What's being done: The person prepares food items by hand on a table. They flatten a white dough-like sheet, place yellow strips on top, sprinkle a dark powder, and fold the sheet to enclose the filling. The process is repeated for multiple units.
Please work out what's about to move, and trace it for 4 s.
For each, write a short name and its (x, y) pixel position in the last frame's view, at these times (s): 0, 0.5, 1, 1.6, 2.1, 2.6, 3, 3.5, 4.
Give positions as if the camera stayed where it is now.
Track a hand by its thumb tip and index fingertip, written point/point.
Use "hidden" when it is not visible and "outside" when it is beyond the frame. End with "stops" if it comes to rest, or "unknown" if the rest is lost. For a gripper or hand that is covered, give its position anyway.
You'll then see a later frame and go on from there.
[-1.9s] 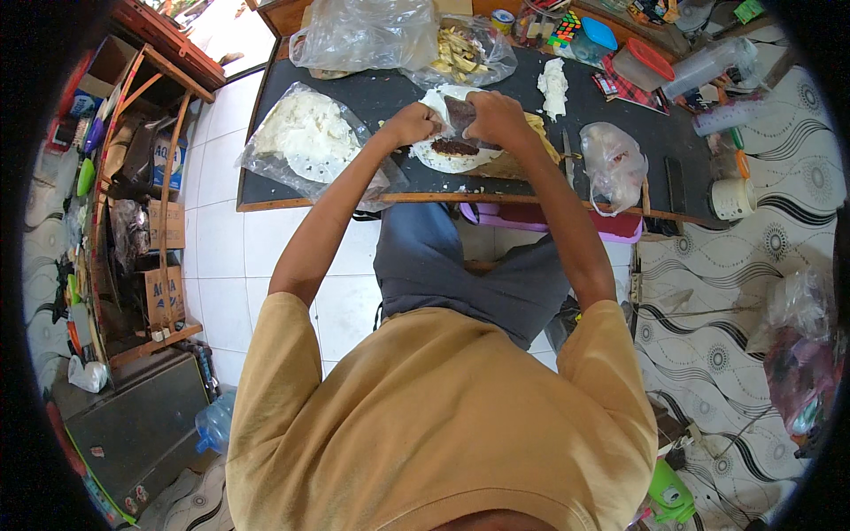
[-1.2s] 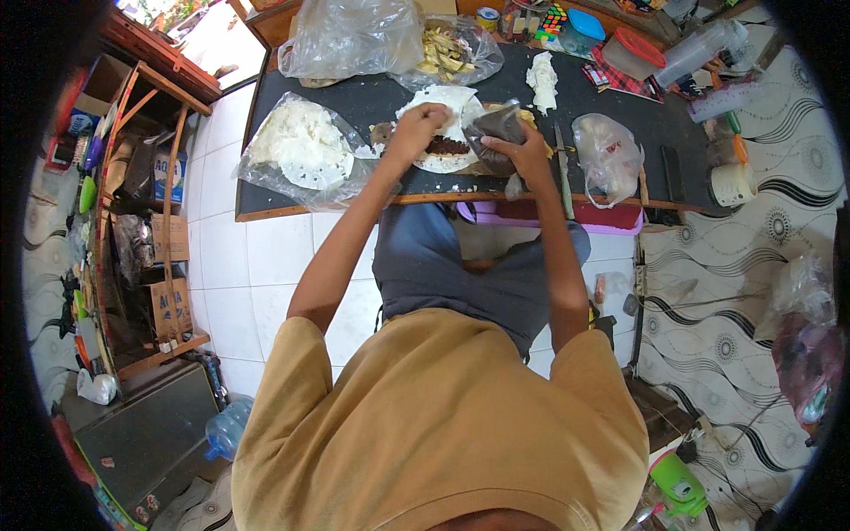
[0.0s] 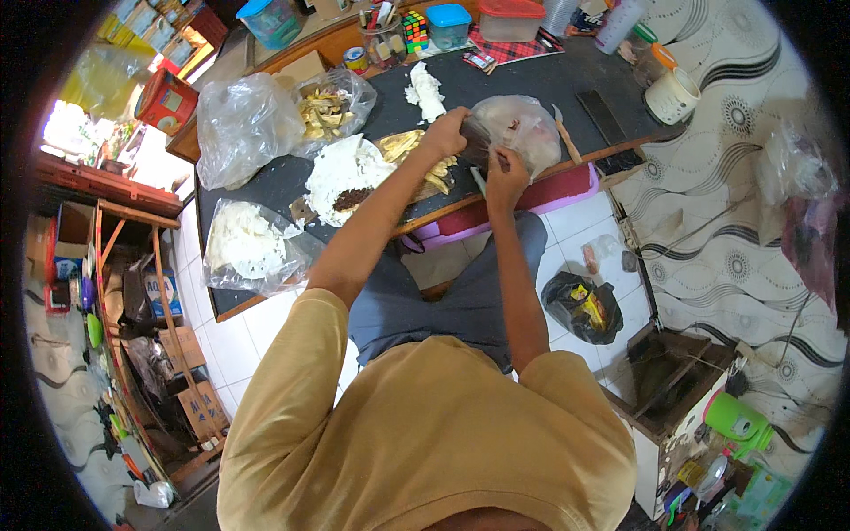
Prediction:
white pastry wrapper with filling: (348, 179) (351, 180) (353, 178) (349, 173) (349, 172) (352, 170) (354, 165) (355, 163) (356, 170)
left hand: (461, 137)/(470, 115) (359, 231)/(350, 215) (353, 222)/(351, 213) (349, 207)/(343, 203) (349, 193)/(343, 192) (351, 189)/(344, 183) (355, 186)/(353, 180) (356, 185)/(352, 177) (357, 202)/(357, 184)
right hand: (495, 151)/(500, 147) (502, 166)/(522, 157) (385, 217)/(384, 198) (378, 201)/(378, 195) (372, 188)/(371, 180) (368, 198)/(363, 186) (367, 186)/(366, 175) (373, 190)/(364, 176) (376, 196)/(368, 182)

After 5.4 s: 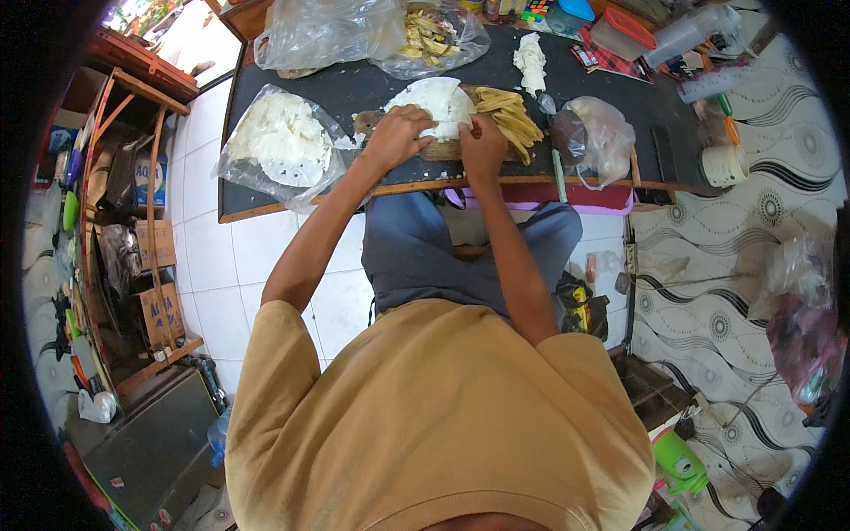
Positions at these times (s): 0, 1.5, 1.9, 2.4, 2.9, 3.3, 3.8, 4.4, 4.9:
left hand: (430, 140)/(435, 125) (398, 128)/(393, 132) (403, 125)/(392, 121) (413, 125)/(407, 106) (421, 145)/(416, 117) (420, 140)/(429, 115) (421, 132)/(430, 106) (422, 137)/(428, 117) (425, 130)/(425, 114)
right hand: (461, 126)/(470, 118) (452, 143)/(450, 132) (452, 143)/(452, 132) (452, 144)/(450, 132) (450, 144)/(450, 131) (452, 142)/(450, 126) (454, 142)/(452, 120) (457, 142)/(455, 128) (458, 131)/(459, 121)

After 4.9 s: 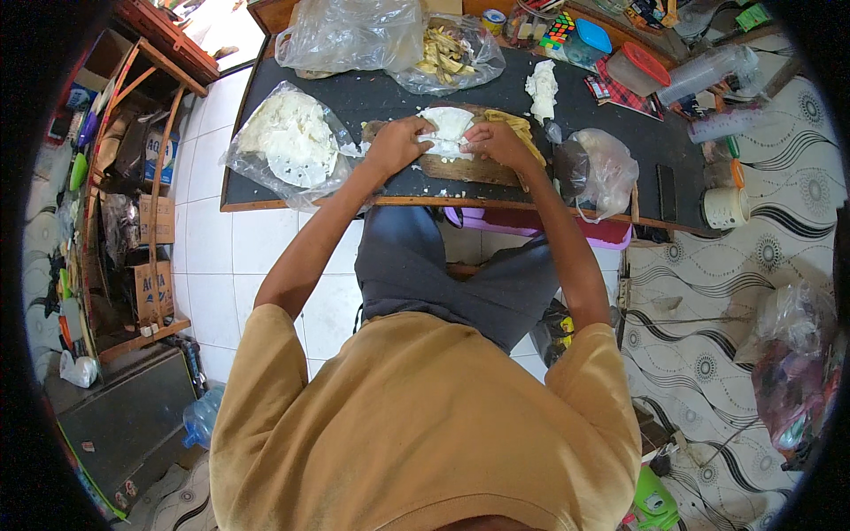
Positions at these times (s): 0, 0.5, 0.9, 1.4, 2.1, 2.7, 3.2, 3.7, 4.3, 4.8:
white pastry wrapper with filling: (448, 134) (448, 132) (447, 132) (448, 138) (451, 131) (449, 125) (447, 117) (455, 103) (540, 94) (582, 96)
left hand: (430, 146)/(431, 130) (434, 155)/(439, 137) (433, 149)/(443, 130) (434, 154)/(439, 133) (436, 135)/(438, 123) (441, 129)/(438, 114) (442, 120)/(443, 101) (410, 113)/(399, 106) (429, 136)/(402, 119) (427, 134)/(401, 120)
right hand: (462, 150)/(464, 140) (460, 143)/(463, 138) (459, 144)/(466, 131) (460, 157)/(463, 139) (460, 134)/(463, 124) (458, 136)/(457, 119) (450, 130)/(448, 111) (459, 109)/(466, 109) (547, 93)/(540, 94) (580, 98)/(586, 106)

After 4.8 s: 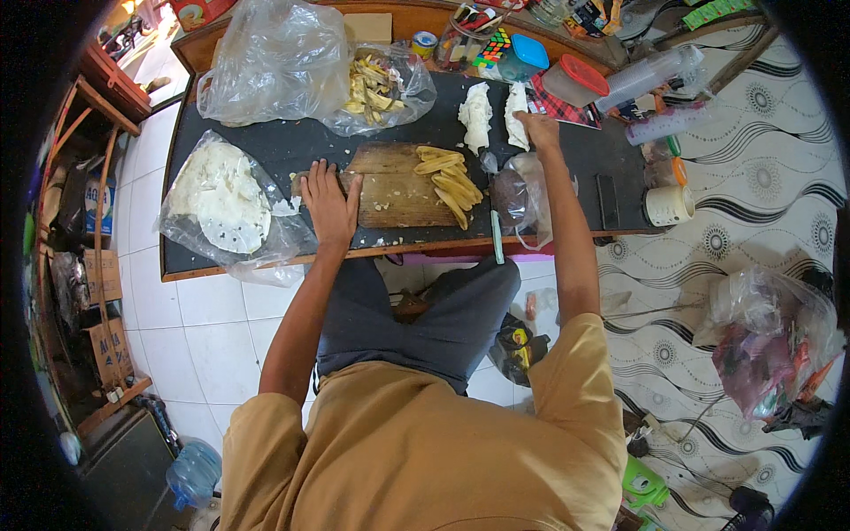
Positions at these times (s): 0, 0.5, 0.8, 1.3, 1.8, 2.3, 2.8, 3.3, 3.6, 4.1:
white pastry wrapper with filling: (517, 115) (489, 110) (485, 111) (491, 117) stops
left hand: (358, 179)/(331, 165) (357, 180)/(330, 167) (358, 181)/(329, 168) (356, 180)/(329, 167) (378, 249)/(386, 242) (400, 232)/(416, 213) (397, 234)/(418, 219) (397, 247)/(428, 239) (349, 270)/(341, 243) (277, 262)/(273, 250)
right hand: (515, 117)/(521, 125) (492, 120)/(506, 116) (487, 124)/(494, 120) (508, 139)/(506, 138) (418, 251)/(415, 244) (416, 225)/(422, 191) (405, 253)/(425, 215) (406, 233)/(416, 207) (400, 217)/(403, 203) (327, 234)/(326, 222)

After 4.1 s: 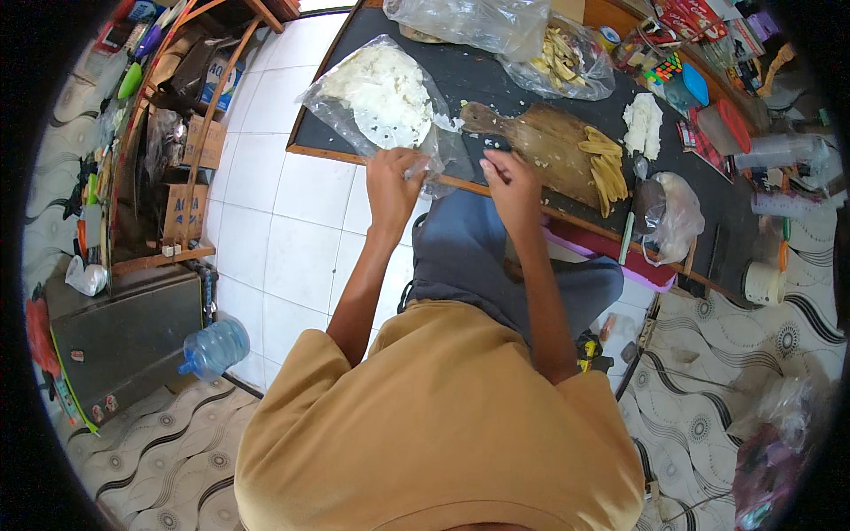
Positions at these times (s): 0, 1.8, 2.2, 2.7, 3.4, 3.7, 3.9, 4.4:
white pastry sheet with small holes: (394, 117) (537, 116) (565, 98) (540, 148) stops
left hand: (424, 170)/(424, 158) (535, 100)/(527, 98) (548, 92)/(549, 80) (515, 158)/(516, 136) (515, 168)/(525, 140) (515, 167)/(521, 133) (506, 170)/(500, 121) (412, 158)/(411, 149)
right hand: (485, 165)/(488, 154) (568, 111)/(563, 94) (592, 113)/(594, 105) (566, 176)/(569, 166) (527, 174)/(543, 143) (530, 175)/(549, 143) (554, 174)/(578, 147) (443, 191)/(433, 169)

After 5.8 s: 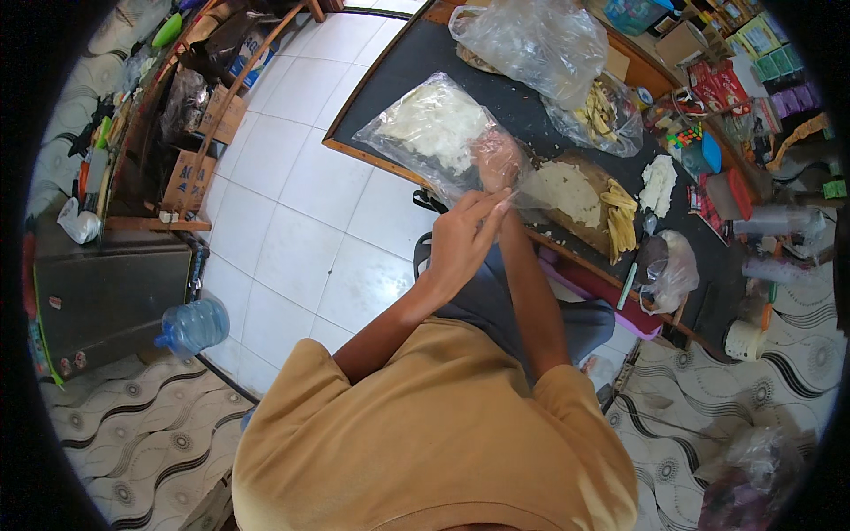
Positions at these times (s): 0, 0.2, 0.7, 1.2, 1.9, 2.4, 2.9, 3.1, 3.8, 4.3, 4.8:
ragged torn white pastry sheet: hidden hidden hidden (461, 143) (523, 209) (637, 194) (687, 199) (718, 204) (722, 210) (734, 207) (664, 220)
clear plastic bag of pastry sheets: (442, 135) (437, 136) (434, 137) (438, 135) (447, 142) (476, 139) (442, 87) (450, 101) (470, 146) (443, 121) (483, 134)
left hand: (504, 207)/(507, 192) (502, 211)/(505, 199) (501, 210)/(505, 198) (499, 211)/(503, 199) (492, 196)/(492, 189) (443, 80)/(453, 93) outside/(390, 3) (411, 13)/(414, 25) (482, 214)/(464, 131) (445, 128)/(427, 107) (668, 196)/(675, 176)
right hand: (474, 142)/(480, 140) (476, 139)/(473, 146) (481, 130)/(477, 130) (475, 127)/(475, 129) (547, 205)/(540, 199) (701, 196)/(690, 175) (740, 207)/(732, 188) (761, 213)/(755, 192) (770, 214)/(764, 194) (780, 203)/(770, 181) (694, 202)/(679, 191)

